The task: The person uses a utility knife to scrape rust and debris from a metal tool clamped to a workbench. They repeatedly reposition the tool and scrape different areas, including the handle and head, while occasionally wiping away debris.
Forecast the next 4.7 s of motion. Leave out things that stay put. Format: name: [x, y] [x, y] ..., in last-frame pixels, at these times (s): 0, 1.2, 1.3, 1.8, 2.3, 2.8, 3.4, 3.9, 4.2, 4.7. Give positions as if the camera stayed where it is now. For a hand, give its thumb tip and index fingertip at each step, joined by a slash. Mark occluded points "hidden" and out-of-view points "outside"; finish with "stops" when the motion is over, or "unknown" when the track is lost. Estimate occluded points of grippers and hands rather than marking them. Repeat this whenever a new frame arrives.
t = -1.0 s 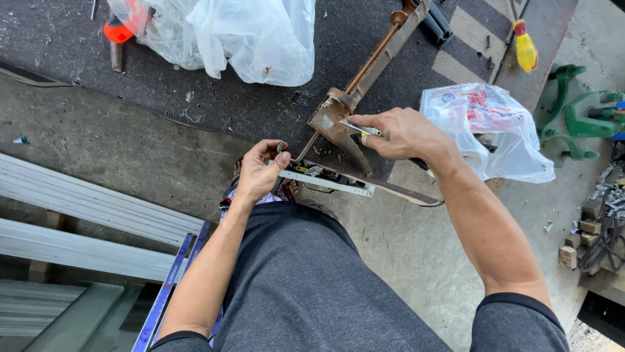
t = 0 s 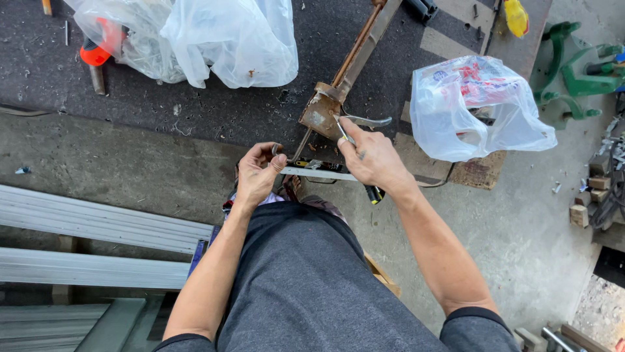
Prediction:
rusty metal caulking gun: [335, 90] [339, 98] [338, 99] [339, 99] [340, 96] [336, 92] [325, 82] [325, 78] stops
black and yellow utility knife: [358, 164] [344, 166] [340, 168] [347, 165] [371, 152] [372, 143] [361, 138] [364, 129] [365, 125] [367, 122]
left hand: [289, 153]/[283, 142] [289, 167]/[284, 159] [288, 166]/[284, 158] [289, 168]/[285, 160] [290, 166]/[286, 158] [287, 162]/[282, 157] [283, 153]/[278, 150] stops
right hand: [344, 140]/[345, 118] [336, 149]/[347, 129] [329, 145]/[337, 121] [333, 146]/[337, 123] [353, 145]/[353, 116] [355, 141]/[346, 113] [346, 133]/[339, 101] [350, 125]/[339, 98] [352, 122]/[339, 96] [354, 122]/[339, 96]

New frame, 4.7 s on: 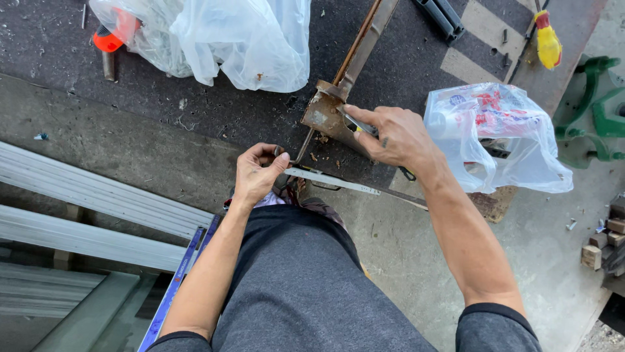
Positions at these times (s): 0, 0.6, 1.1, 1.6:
rusty metal caulking gun: [337, 86] [340, 93] [319, 131] [306, 134]
black and yellow utility knife: [374, 139] [393, 179] [374, 246] [334, 215]
left hand: [287, 154]/[283, 150] [296, 178]/[291, 175] [267, 225]/[255, 222] [275, 202]/[268, 196]
right hand: [361, 137]/[349, 109] [377, 174]/[379, 137] [361, 243]/[380, 212] [322, 215]/[336, 180]

